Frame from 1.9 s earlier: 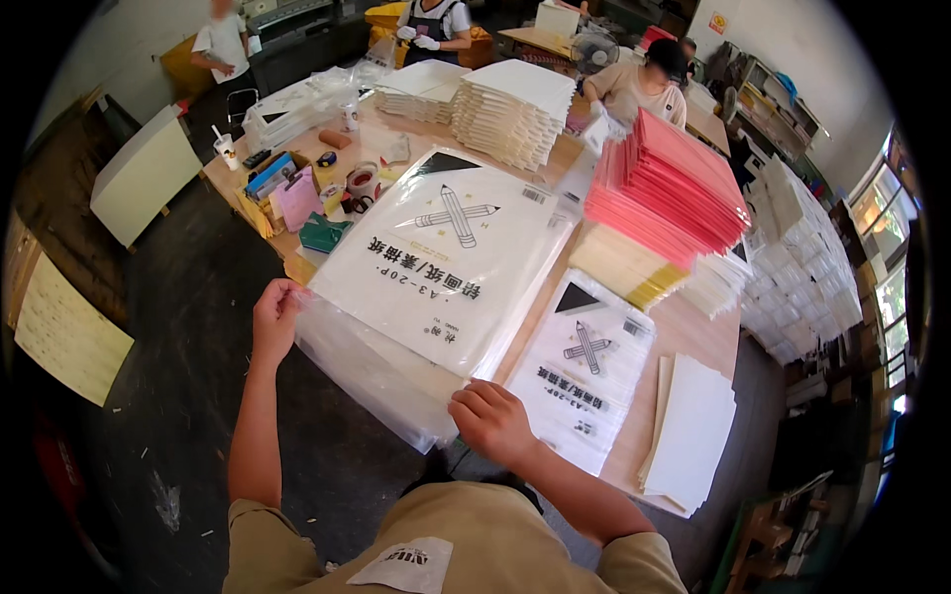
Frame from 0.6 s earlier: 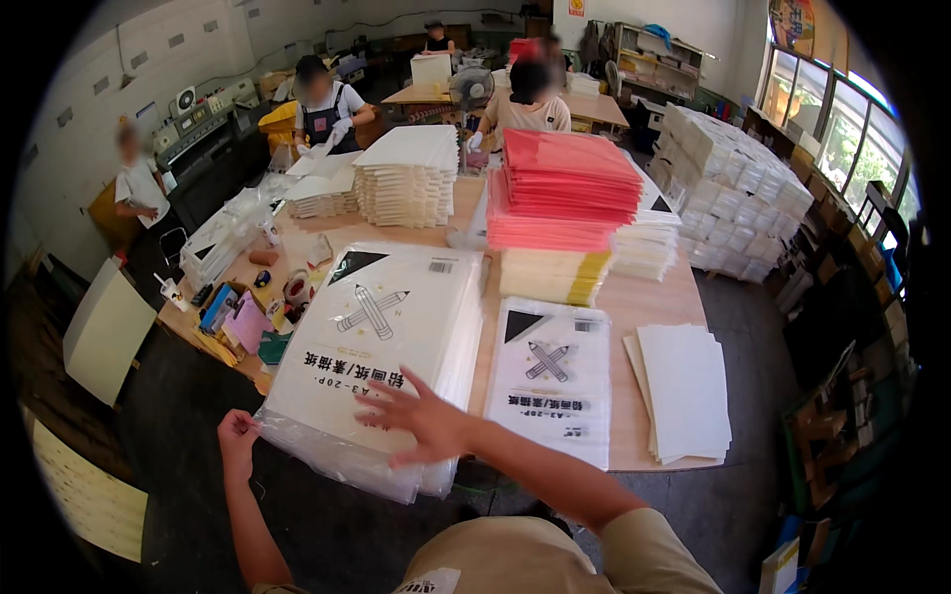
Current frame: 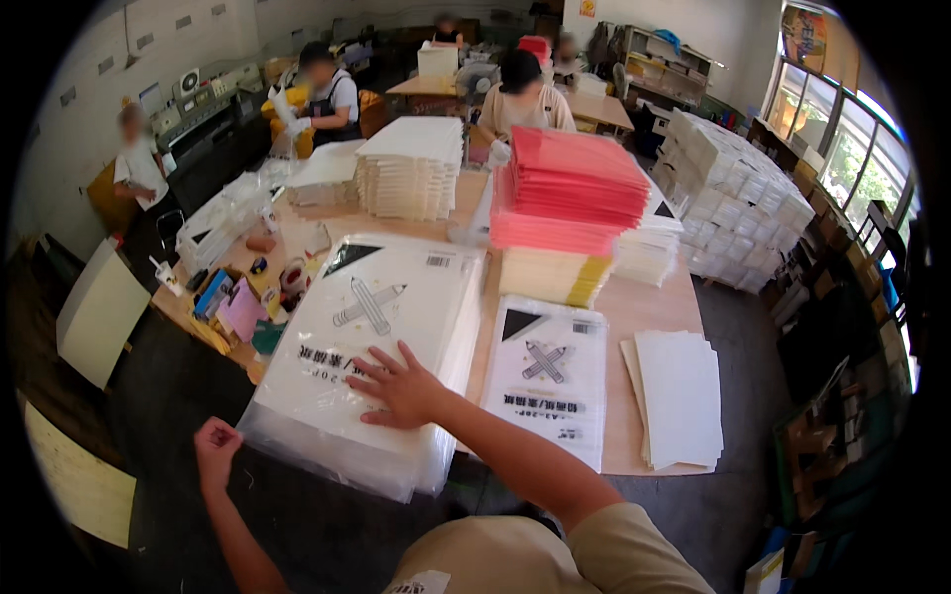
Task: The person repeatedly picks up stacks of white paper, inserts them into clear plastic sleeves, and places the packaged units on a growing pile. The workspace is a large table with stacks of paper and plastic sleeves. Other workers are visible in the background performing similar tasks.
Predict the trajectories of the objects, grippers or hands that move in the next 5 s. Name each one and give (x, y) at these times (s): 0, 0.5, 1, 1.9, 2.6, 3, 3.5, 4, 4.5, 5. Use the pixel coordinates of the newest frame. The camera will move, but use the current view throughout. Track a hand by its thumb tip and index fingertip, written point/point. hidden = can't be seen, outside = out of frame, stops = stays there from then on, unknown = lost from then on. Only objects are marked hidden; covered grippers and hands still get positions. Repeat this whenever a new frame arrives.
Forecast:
clear printed plastic sleeve: (545, 382) (545, 382) (545, 382) (552, 382) (557, 386) (578, 384) (598, 427) (566, 449) (596, 402) (599, 396)
left hand: (240, 436)/(229, 429) (317, 338)/(301, 324) (317, 337)/(299, 302) (560, 447)/(565, 421) (565, 432)/(556, 438) (616, 419)/(610, 423) (559, 419)/(557, 419) (594, 426)/(594, 420) (605, 436)/(591, 425) (558, 432)/(553, 432)

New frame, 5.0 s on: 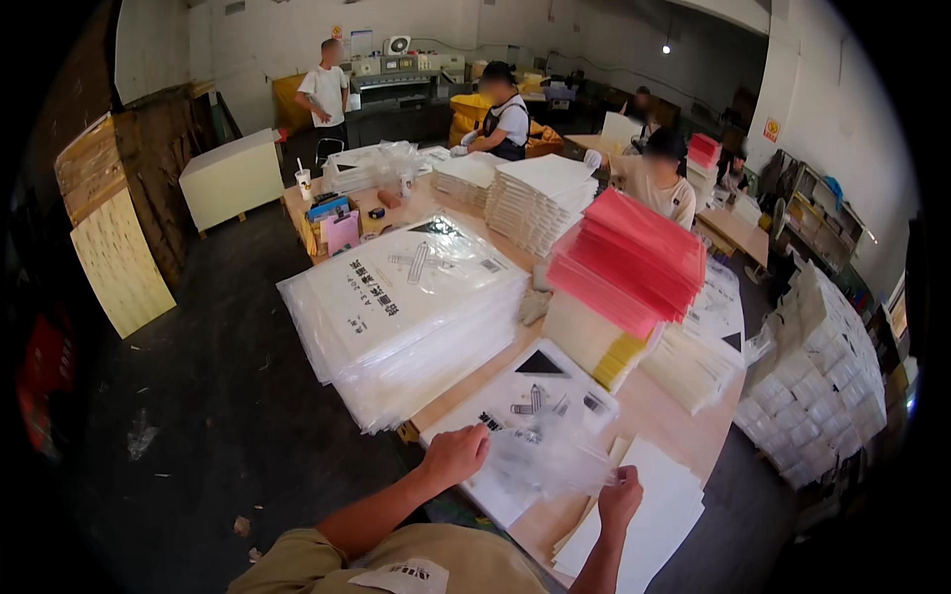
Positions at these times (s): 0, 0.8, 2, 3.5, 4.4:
clear printed plastic sleeve: (547, 450) (564, 401) (562, 411) (513, 423) (513, 423)
bundle of white paper sheets: (651, 520) (651, 520) (651, 520) (651, 520) (636, 547)
left hand: (484, 445)/(479, 441) (483, 435)/(480, 433) (533, 408)/(541, 404) (474, 550)/(500, 541) (568, 539)/(572, 539)
right hand: (612, 481)/(617, 474) (612, 459)/(609, 456) (592, 473)/(605, 454) (563, 578)/(581, 567) (562, 589)/(567, 579)

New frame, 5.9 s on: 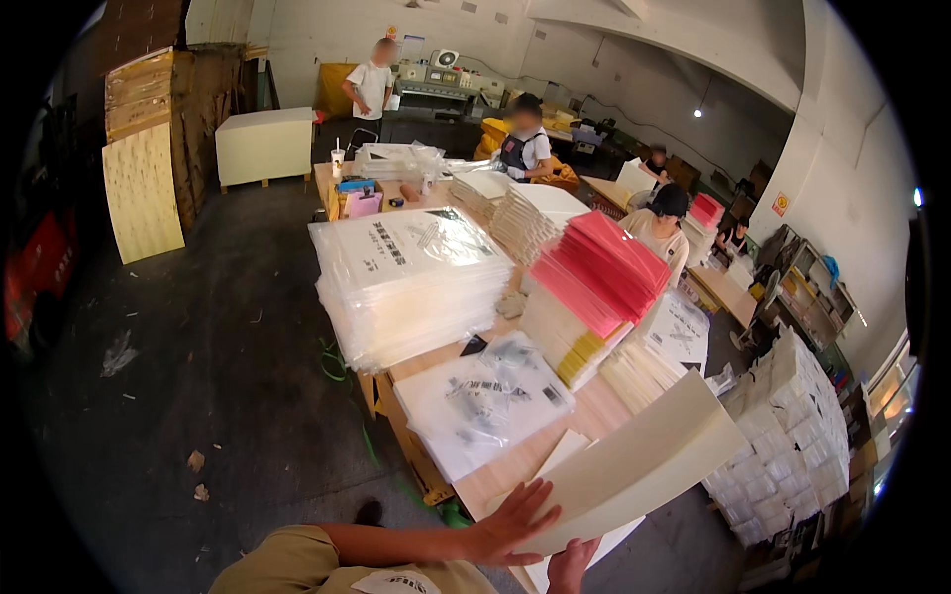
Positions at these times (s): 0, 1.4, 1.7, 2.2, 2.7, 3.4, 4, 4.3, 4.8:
clear printed plastic sleeve: (490, 392) (490, 392) (490, 392) (490, 392) (490, 392) (490, 392) (505, 382) (496, 391) (518, 378)
bundle of white paper sheets: (632, 463) (516, 367) (479, 364) (474, 374) (483, 388) (513, 496) (475, 476) (479, 469) (487, 456)
left hand: (542, 552)/(560, 509) (459, 435)/(483, 379) (445, 424)/(465, 386) (448, 417)/(467, 402) (456, 437)/(473, 408) (444, 443)/(461, 425) (491, 402)/(489, 399) (491, 451)/(496, 447) (484, 439)/(488, 433)
right hand: (578, 538)/(587, 510) (482, 461)/(500, 442) (461, 461)/(484, 435) (474, 462)/(491, 450) (470, 473)/(492, 458) (495, 562)/(509, 556) (458, 548)/(475, 540) (465, 528)/(479, 524) (482, 491)/(492, 496)

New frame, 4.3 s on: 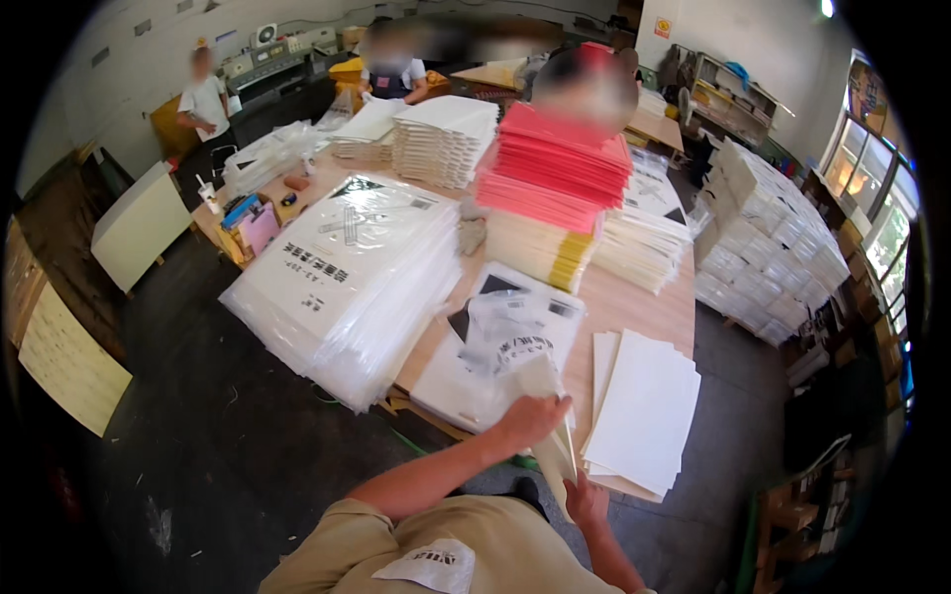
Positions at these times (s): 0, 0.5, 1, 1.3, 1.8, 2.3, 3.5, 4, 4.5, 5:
clear printed plastic sleeve: (508, 342) (524, 318) (492, 341) (501, 384) (516, 377) (524, 373) (506, 385) (500, 384) (496, 388) (523, 379)
bundle of white paper sheets: (550, 434) (551, 418) (525, 391) (530, 398) (538, 387) (539, 382) (506, 398) (497, 395) (492, 395) (511, 383)
left hand: (553, 414)/(556, 407) (540, 406)/(541, 399) (557, 408)/(558, 402) (586, 463)/(589, 460) (572, 494)/(588, 469) (513, 447)/(519, 443) (471, 448)/(465, 434) (456, 427)/(459, 419) (490, 438)/(488, 417) (455, 387)/(457, 387)
right hand: (564, 486)/(574, 474) (560, 447)/(570, 444) (547, 440)/(557, 437) (543, 443)/(549, 435) (529, 429)/(540, 424) (528, 419)/(536, 420) (520, 466)/(531, 438) (542, 470)/(546, 463) (522, 413)/(524, 406) (584, 383)/(579, 375)

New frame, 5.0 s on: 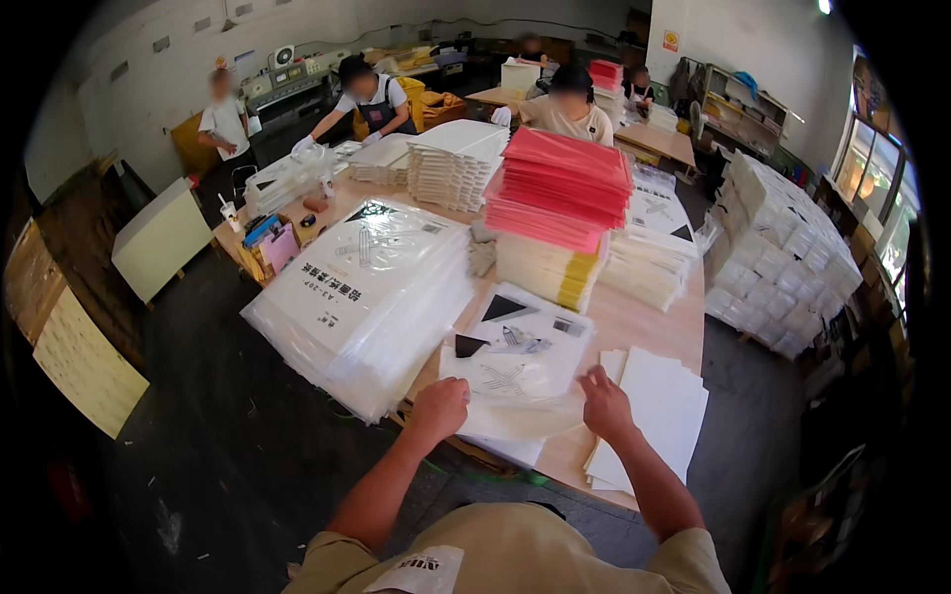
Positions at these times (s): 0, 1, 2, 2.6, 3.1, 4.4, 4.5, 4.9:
clear printed plastic sleeve: (514, 389) (543, 325) (575, 310) (589, 303) (611, 303) (546, 285) (552, 260) (427, 124)
bundle of white paper sheets: (514, 396) (544, 336) (577, 326) (588, 320) (612, 314) (544, 298) (550, 276) (426, 135)
left hand: (461, 398)/(462, 399) (433, 294)/(446, 295) (472, 272)/(469, 279) (498, 252)/(490, 260) (495, 294)/(488, 298) (486, 213)/(480, 224) (460, 179)/(457, 190) (230, 94)/(253, 78)
right hand: (586, 398)/(581, 390) (637, 266)/(642, 268) (666, 229)/(671, 242) (689, 235)/(691, 240) (676, 214)/(678, 219) (653, 242)/(646, 248) (662, 199)/(648, 196) (602, 101)/(579, 79)

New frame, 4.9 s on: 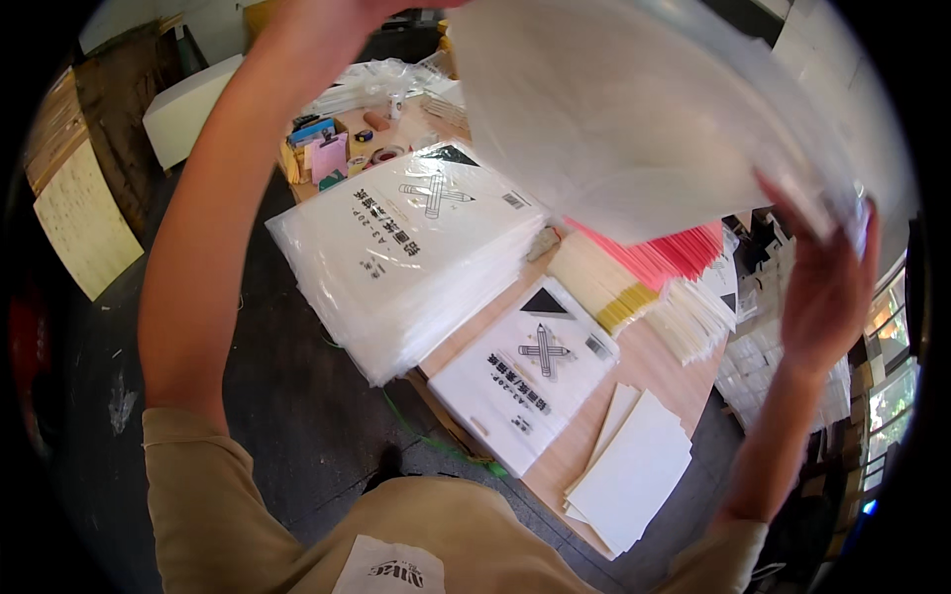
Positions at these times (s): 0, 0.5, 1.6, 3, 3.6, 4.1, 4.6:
clear printed plastic sleeve: (646, 119) (398, 229) (409, 214) (416, 210) stops
bundle of white paper sheets: (639, 131) (400, 229) (409, 214) (416, 210) stops
left hand: outside (291, 215)/(296, 210) (343, 205)/(331, 197) (474, 470)/(475, 460) (511, 426)/(528, 393) (489, 416)/(502, 404) (505, 393)/(523, 380)
right hand: (831, 230)/(818, 188) (352, 349)/(378, 345) (426, 275)/(465, 281) (518, 441)/(521, 438) (553, 406)/(551, 409) (537, 420)/(534, 427) (569, 397)/(563, 407)

